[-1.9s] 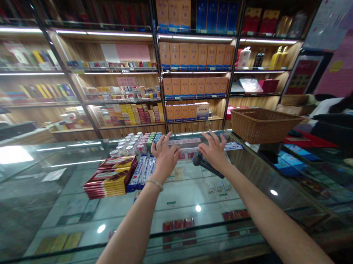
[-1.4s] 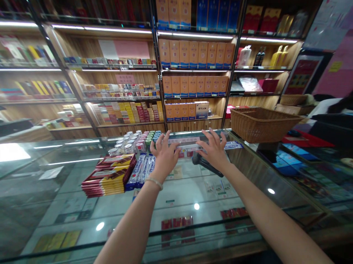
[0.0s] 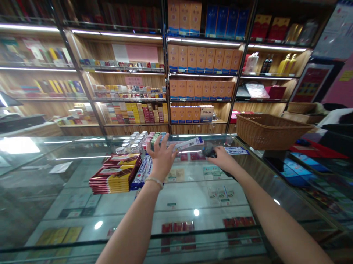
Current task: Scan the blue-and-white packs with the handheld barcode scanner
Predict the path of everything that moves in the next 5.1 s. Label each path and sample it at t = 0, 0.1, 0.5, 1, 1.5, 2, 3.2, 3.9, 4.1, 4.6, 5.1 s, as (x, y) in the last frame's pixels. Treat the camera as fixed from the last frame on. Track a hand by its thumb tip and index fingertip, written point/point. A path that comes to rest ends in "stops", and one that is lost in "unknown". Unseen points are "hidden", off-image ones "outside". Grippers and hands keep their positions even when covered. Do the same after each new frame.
dark grey handheld barcode scanner: (212, 153) (218, 145) (213, 146) (202, 155) (201, 150) (207, 154) (204, 159) (208, 164) stops
long blue-and-white pack: (188, 144) (188, 143) (182, 141) (181, 140) (181, 141) (183, 141) (187, 142) (194, 147) (195, 150) stops
left hand: (175, 151)/(176, 147) (175, 151)/(176, 147) (170, 150)/(171, 146) (169, 149)/(170, 147) (170, 150)/(170, 146) (172, 149)/(171, 146) (174, 151)/(174, 146) (181, 154)/(183, 149) (185, 156)/(186, 151) (188, 156)/(189, 152) (187, 153)/(185, 154)
right hand: (208, 158)/(210, 154) (213, 149)/(214, 146) (206, 151)/(209, 149) (197, 164)/(197, 158) (195, 161)/(200, 151) (206, 159)/(208, 150) (204, 167)/(206, 158) (207, 152)/(206, 143) (206, 155)/(203, 148) (209, 150)/(205, 148) (206, 152)/(205, 151)

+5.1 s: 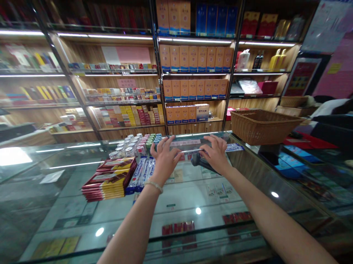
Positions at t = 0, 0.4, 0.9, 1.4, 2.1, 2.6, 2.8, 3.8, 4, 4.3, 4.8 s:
long blue-and-white pack: (191, 151) (192, 152) (192, 151) (194, 149) (196, 148) (167, 162) (158, 170) (145, 176) (145, 175) (145, 177) (147, 170)
left hand: (182, 154)/(181, 155) (181, 152)/(181, 156) (183, 157)/(181, 154) (182, 156)/(181, 151) (182, 155)/(182, 150) (156, 175)/(153, 170) (149, 184)/(144, 181) (149, 189)/(142, 185) (148, 189)/(142, 182) (148, 190)/(144, 182) (150, 187)/(144, 170)
right hand: (201, 151)/(201, 151) (200, 153)/(199, 148) (204, 151)/(202, 145) (205, 149)/(204, 143) (206, 148)/(207, 142) (181, 156)/(180, 150) (173, 161)/(170, 155) (156, 164)/(149, 161) (155, 164)/(148, 162) (156, 164)/(147, 163) (157, 164)/(150, 156)

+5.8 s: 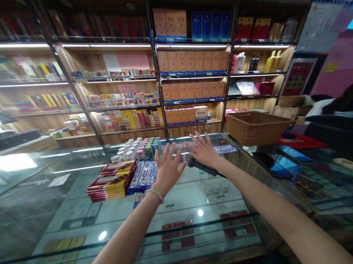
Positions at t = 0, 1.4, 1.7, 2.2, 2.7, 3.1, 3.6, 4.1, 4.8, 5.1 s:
long blue-and-white pack: (226, 149) (226, 149) (226, 149) (221, 147) (222, 147) (223, 147) (223, 144) (206, 140) (184, 151) (185, 150)
left hand: (185, 162)/(183, 147) (214, 150)/(213, 142) (215, 152)/(213, 149) (213, 153)/(212, 151) (213, 153)/(213, 151) (212, 149)/(213, 151) (210, 145)/(211, 147) (192, 139)/(193, 140) (169, 152)/(171, 152) (175, 154)/(175, 148)
right hand: (190, 154)/(185, 143) (233, 145)/(232, 137) (233, 148)/(231, 142) (232, 149)/(231, 146) (232, 150)/(232, 147) (234, 149)/(233, 147) (234, 143)/(234, 143) (218, 138)/(218, 139) (197, 147)/(196, 149) (198, 147)/(197, 150)

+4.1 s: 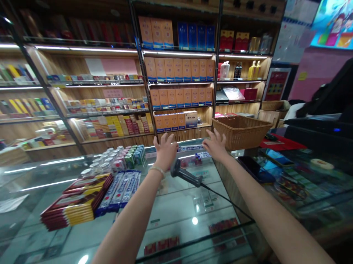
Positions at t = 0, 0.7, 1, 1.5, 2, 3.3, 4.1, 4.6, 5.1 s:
long blue-and-white pack: (190, 148) (167, 161) (168, 160) (169, 162) (169, 162) (168, 161) (167, 159) stops
left hand: (176, 147)/(177, 149) (151, 163)/(153, 162) (157, 165)/(157, 158) (157, 167)/(161, 162) (157, 166)/(159, 167) (161, 167)/(160, 158) (158, 167)/(160, 162) stops
right hand: (203, 145)/(204, 146) (182, 156)/(182, 158) (183, 156)/(182, 159) (182, 157)/(182, 160) (183, 154)/(182, 149) (181, 160)/(180, 155) (178, 159)/(176, 154) (178, 181)/(186, 162) (185, 177)/(186, 168)

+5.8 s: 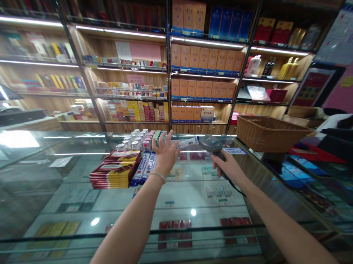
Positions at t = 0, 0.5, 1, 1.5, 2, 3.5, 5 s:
dark grey handheld barcode scanner: (215, 149) (207, 156) (206, 155) (205, 161) (205, 161) (209, 167) (209, 167)
long blue-and-white pack: (188, 142) (189, 142) (187, 141) (190, 142) (191, 142) (199, 144) (197, 148)
left hand: (178, 149)/(180, 145) (179, 150)/(180, 145) (178, 149)/(180, 145) (179, 149)/(181, 144) (180, 149)/(182, 144) (187, 152)/(189, 147) (186, 151)/(188, 146)
right hand: (210, 156)/(213, 159) (204, 166)/(204, 160) (205, 164)/(208, 152) (205, 168)/(205, 155) (205, 169)/(205, 158) unknown

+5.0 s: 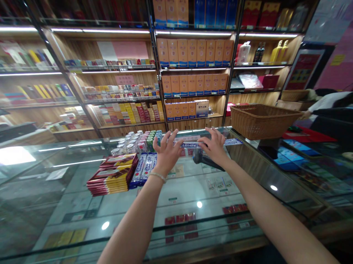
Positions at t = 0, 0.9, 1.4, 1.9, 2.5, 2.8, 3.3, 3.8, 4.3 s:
long blue-and-white pack: (190, 145) (168, 148) (141, 165) (137, 170) (135, 170) (137, 172) (144, 168) stops
left hand: (181, 149)/(183, 144) (168, 155)/(164, 152) (150, 170)/(145, 170) (147, 175)/(144, 175) (146, 173)/(140, 171) (151, 174)/(144, 170) (153, 172)/(146, 166) (159, 162)/(151, 147) (182, 152)/(176, 139)
right hand: (199, 144)/(199, 143) (185, 142)/(183, 137) (164, 152)/(159, 149) (157, 157)/(154, 157) (157, 159)/(155, 159) (159, 158)/(152, 158) (161, 155)/(152, 152) (166, 150)/(162, 139) (193, 142)/(189, 130)

